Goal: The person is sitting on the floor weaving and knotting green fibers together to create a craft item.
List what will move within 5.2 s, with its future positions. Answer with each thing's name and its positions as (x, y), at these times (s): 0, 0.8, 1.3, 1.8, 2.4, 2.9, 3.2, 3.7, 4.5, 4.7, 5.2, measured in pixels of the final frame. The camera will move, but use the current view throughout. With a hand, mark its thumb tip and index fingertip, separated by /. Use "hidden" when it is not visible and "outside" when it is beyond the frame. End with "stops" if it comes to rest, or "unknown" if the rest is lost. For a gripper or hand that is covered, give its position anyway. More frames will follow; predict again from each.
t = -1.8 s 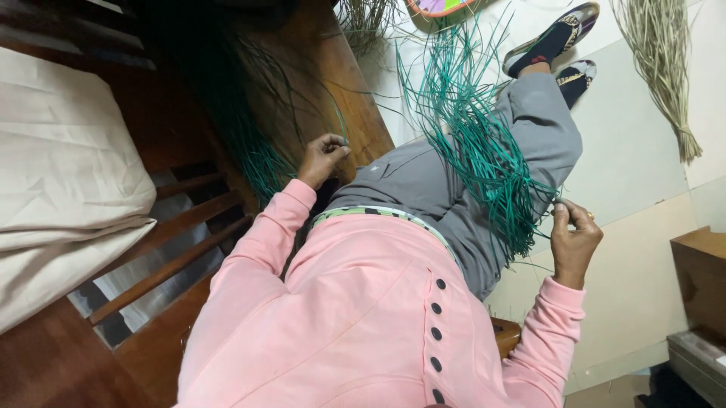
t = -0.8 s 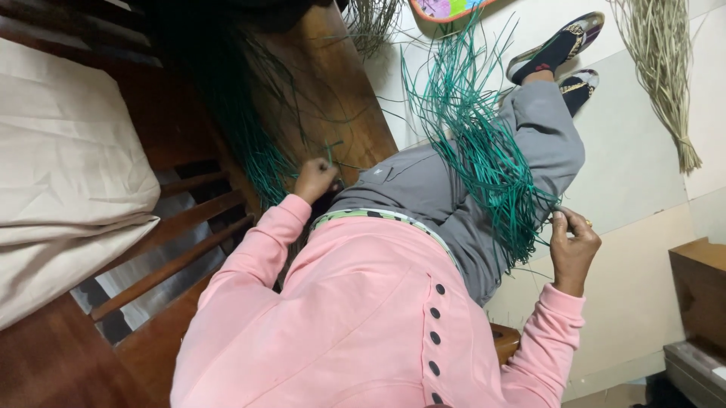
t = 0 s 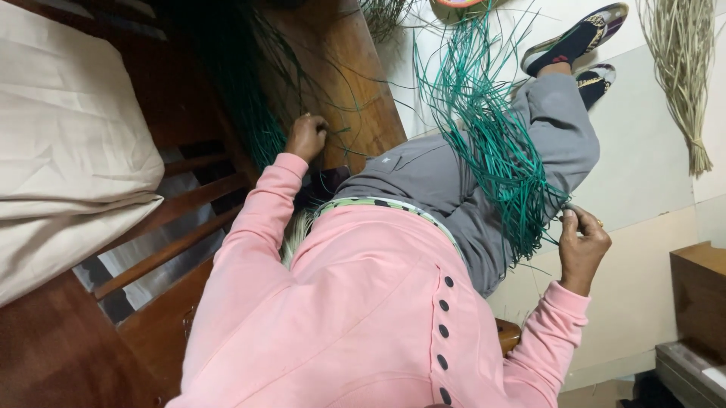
long green fiber strand: hidden hidden hidden hidden (300, 120) (373, 130) (544, 158) (622, 219) (480, 213) (493, 219) (496, 218)
left hand: (320, 132)/(325, 128) (263, 125)/(242, 121) (302, 139)/(296, 152) (302, 125)/(296, 131) (320, 146)/(320, 146) (501, 292)/(499, 292) (574, 155)/(570, 165) (471, 211)/(470, 215) (471, 208)/(473, 214) (479, 215)/(484, 215) (507, 203)/(505, 204)
right hand: (569, 215)/(569, 205) (576, 210)/(576, 201) (573, 210)/(573, 201) (572, 210)/(573, 201) (579, 211)/(580, 201) (563, 223)/(487, 208) (545, 281)/(519, 279) (646, 307)/(653, 304) (553, 231)/(557, 227) (504, 226)/(503, 225) (490, 228)/(484, 227)

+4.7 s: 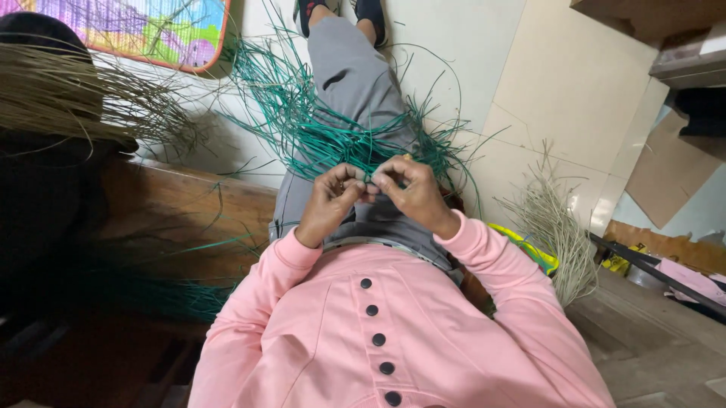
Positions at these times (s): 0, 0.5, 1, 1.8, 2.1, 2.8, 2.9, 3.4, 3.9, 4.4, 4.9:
long green fiber strand: (368, 178) (365, 178) (347, 170) (363, 184) (359, 183) (344, 191) (342, 192) (337, 199) (367, 176) (370, 179) (373, 182)
left hand: (360, 184)/(363, 179) (356, 163)/(357, 165) (314, 135)/(315, 136) (361, 187)/(361, 183) (358, 180)/(355, 178) (341, 168)/(339, 168) (338, 166)/(335, 166) (327, 159)/(326, 157) (364, 182)/(365, 181) (363, 183)/(367, 188) (366, 187)/(366, 194)
right hand: (375, 177)/(374, 177) (371, 188)/(369, 191) (372, 203)/(371, 204) (365, 192)/(364, 190) (361, 196)/(363, 203) (347, 210)/(356, 224) (346, 216)/(354, 226) (347, 236)/(352, 241) (377, 159)/(370, 161) (375, 174)/(373, 177) (377, 174)/(379, 180)

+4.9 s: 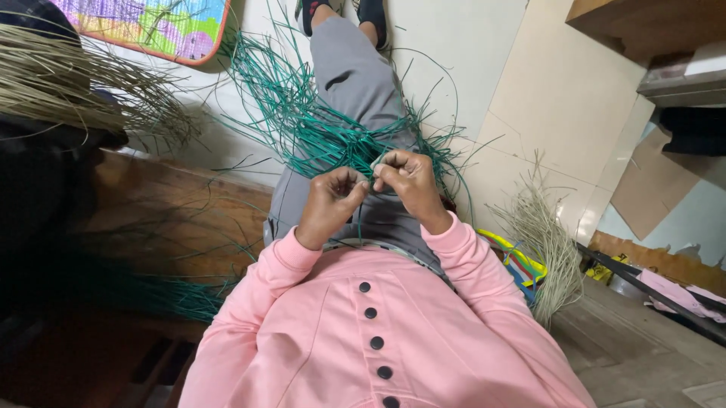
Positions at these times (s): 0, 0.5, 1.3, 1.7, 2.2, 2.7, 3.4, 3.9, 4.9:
long green fiber strand: (371, 179) (372, 179) (379, 183) (386, 179) (387, 167) (400, 163) (387, 159) (380, 165) (374, 180)
left hand: (364, 184)/(363, 191) (367, 184)/(366, 191) (368, 194)/(371, 199) (371, 199)/(375, 203) (381, 170)/(385, 175) (392, 174)/(396, 180) (381, 148)/(382, 153) (377, 163)/(378, 162) (372, 153)/(367, 152)
right hand: (375, 171)/(377, 177) (373, 178)/(377, 182) (387, 168)/(392, 170) (399, 155)/(403, 156) (392, 160)/(391, 166) (406, 153)/(407, 155) (390, 167)/(389, 174) (382, 169)/(383, 179) (380, 204)/(389, 214)

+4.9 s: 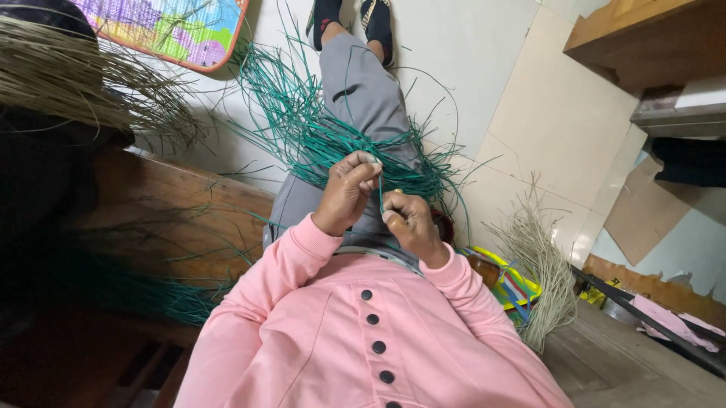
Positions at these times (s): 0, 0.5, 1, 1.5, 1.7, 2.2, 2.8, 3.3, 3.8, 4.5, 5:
long green fiber strand: (380, 190) (387, 192) (403, 191) (398, 194) (398, 194) (403, 198) (410, 200) (403, 195) (398, 188) (395, 197) (389, 196)
left hand: (378, 164)/(374, 164) (387, 174)/(388, 174) (400, 200)/(400, 203) (393, 199)/(394, 201) (394, 199)/(393, 201) (400, 205)/(397, 209) (404, 214)/(403, 217) (398, 203)/(401, 203) (392, 192)/(391, 190) (393, 190)/(391, 189) (388, 181)/(384, 180)
right hand: (386, 214)/(394, 224) (388, 207)/(391, 221) (411, 177)/(408, 184) (397, 189)/(396, 191) (397, 191)/(399, 189) (407, 193)/(408, 190) (420, 182)/(421, 181) (408, 187)/(406, 199) (404, 189)/(396, 193) (400, 198)/(401, 215) (391, 206)/(395, 219)

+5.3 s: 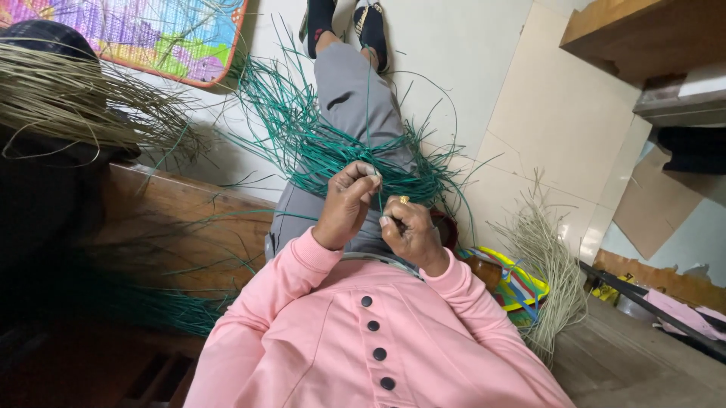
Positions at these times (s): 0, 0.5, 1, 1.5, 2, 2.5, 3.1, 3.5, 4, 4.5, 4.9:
long green fiber strand: (380, 198) (390, 190) (398, 198) (400, 202) (401, 206) (415, 203) (398, 194) (391, 196) (383, 194) (375, 191) (363, 180)
left hand: (379, 177)/(375, 175) (389, 183)/(390, 180) (396, 203)/(394, 207) (399, 207)/(396, 209) (397, 216)/(394, 218) (406, 227)/(402, 231) (392, 197)/(392, 190) (390, 192)/(389, 190) (382, 180)/(379, 177) (371, 164)/(366, 162) (352, 140)/(348, 139)
right hand: (382, 213)/(387, 225) (391, 202)/(388, 214) (401, 194)/(402, 195) (399, 199)/(404, 202) (404, 193)/(408, 193) (428, 175)/(431, 176) (403, 192)/(397, 194) (395, 195)/(395, 207) (386, 201)/(390, 214) (378, 211)/(386, 226) (373, 218)/(379, 229)

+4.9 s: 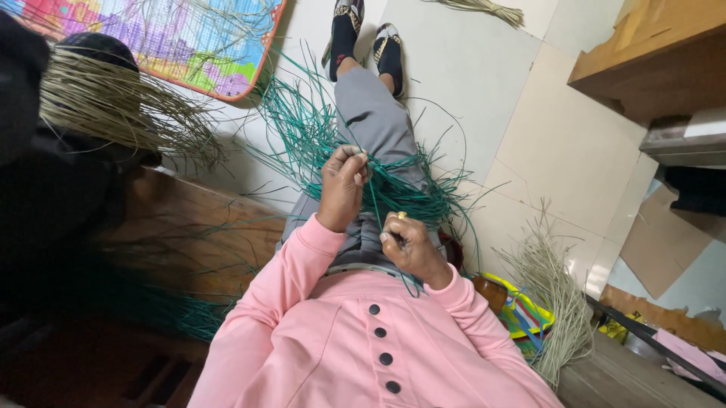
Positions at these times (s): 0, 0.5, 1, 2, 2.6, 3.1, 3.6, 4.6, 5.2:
long green fiber strand: (373, 195) (374, 184) (389, 182) (394, 173) (387, 182) (400, 194) (398, 201) (405, 197) (404, 203)
left hand: (365, 156)/(361, 155) (361, 148)/(359, 149) (379, 168)/(376, 171) (369, 164)/(367, 168) (369, 159)/(371, 169) (387, 182)/(391, 188) (394, 199)/(394, 199) (403, 189)/(400, 191) (402, 185)/(399, 186)
right hand: (381, 231)/(387, 243) (390, 219)/(393, 227) (399, 196)/(397, 196) (437, 174)/(434, 162) (402, 194)/(398, 200) (412, 199)/(404, 205) (404, 197)/(399, 205) (409, 202)/(407, 209) (407, 208)/(406, 216)

